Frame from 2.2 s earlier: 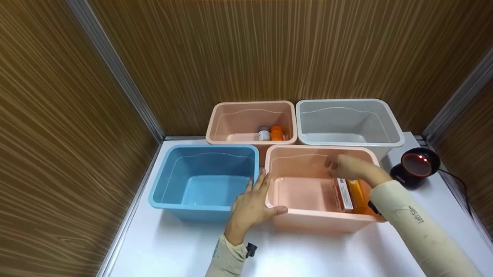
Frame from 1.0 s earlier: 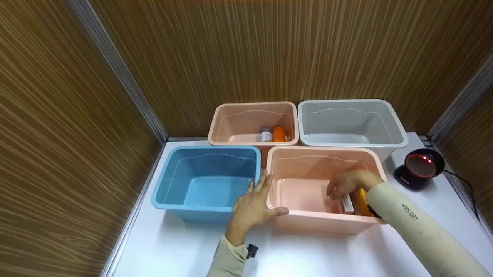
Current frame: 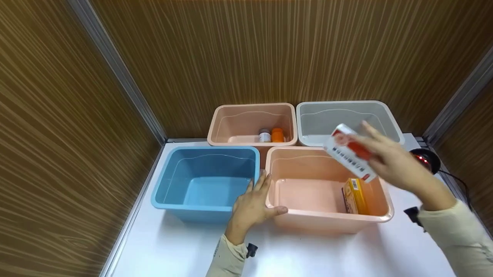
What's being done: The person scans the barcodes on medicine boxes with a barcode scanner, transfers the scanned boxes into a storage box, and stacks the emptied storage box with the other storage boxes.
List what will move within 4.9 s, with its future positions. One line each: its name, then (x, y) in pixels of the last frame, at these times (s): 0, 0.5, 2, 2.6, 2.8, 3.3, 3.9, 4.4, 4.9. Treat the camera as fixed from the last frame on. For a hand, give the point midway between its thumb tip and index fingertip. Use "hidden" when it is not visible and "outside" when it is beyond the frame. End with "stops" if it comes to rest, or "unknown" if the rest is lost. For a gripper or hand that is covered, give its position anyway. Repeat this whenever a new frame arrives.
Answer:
red and white medicine box: (351, 153) (408, 162) (413, 201) (409, 204) (409, 205) (409, 206) (410, 201) (428, 177) (409, 191)
right hand: (364, 145) (419, 146) (423, 187) (416, 190) (415, 190) (417, 193) (421, 189) (448, 166) (423, 180)

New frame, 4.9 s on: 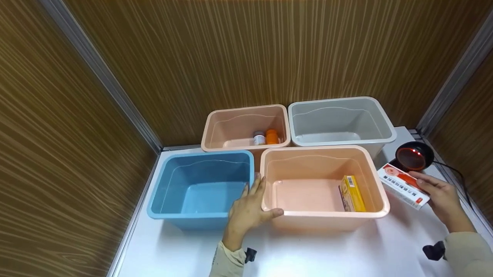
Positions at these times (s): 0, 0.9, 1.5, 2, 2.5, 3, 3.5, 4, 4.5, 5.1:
red and white medicine box: (404, 185) (413, 178) (415, 179) (409, 195) (419, 199) (423, 196) (408, 183) (404, 176) (403, 175) (404, 169)
right hand: (417, 173) (430, 166) (431, 168) (418, 189) (429, 196) (431, 184) (411, 180) (402, 178) (402, 176) (406, 170)

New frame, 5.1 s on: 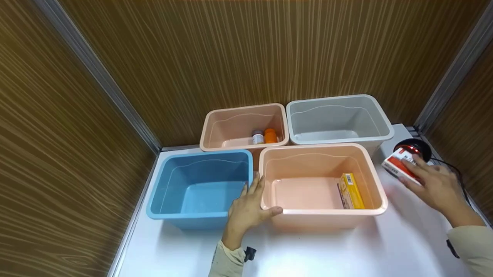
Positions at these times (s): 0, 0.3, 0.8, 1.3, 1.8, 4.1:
red and white medicine box: (402, 165) (399, 151) (380, 130) (369, 120) (363, 111) (343, 136)
right hand: (404, 166) (404, 152) (382, 132) (371, 120) (364, 111) unknown

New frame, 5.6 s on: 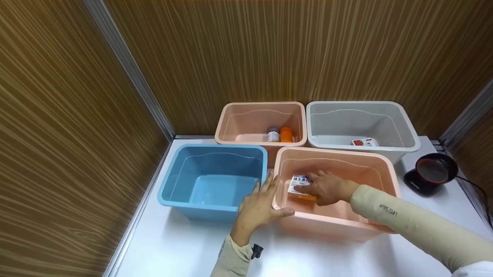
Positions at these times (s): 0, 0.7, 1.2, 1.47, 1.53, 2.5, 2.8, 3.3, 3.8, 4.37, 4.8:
yellow, white and blue medicine box: (303, 188) (336, 172) (399, 166) (419, 175) (424, 177) (427, 193) (426, 191) (427, 195) (427, 198) (432, 200) (437, 194)
right hand: (308, 194) (340, 173) (399, 169) (422, 176) (427, 177) (432, 193) (429, 192) (434, 197) (436, 192) (448, 192) (451, 197)

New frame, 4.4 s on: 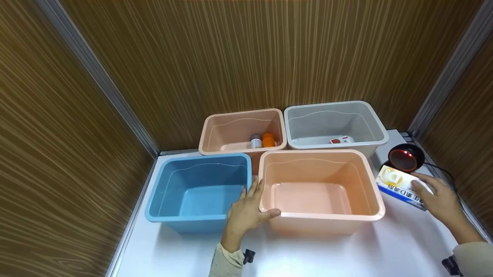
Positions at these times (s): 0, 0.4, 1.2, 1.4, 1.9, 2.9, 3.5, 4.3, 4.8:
yellow, white and blue medicine box: (403, 186) (407, 180) (397, 196) (396, 200) (396, 191) (404, 176) (401, 158) (381, 140) (362, 129)
right hand: (416, 177) (419, 182) (403, 187) (398, 194) (401, 188) (409, 176) (407, 159) (385, 140) (366, 129)

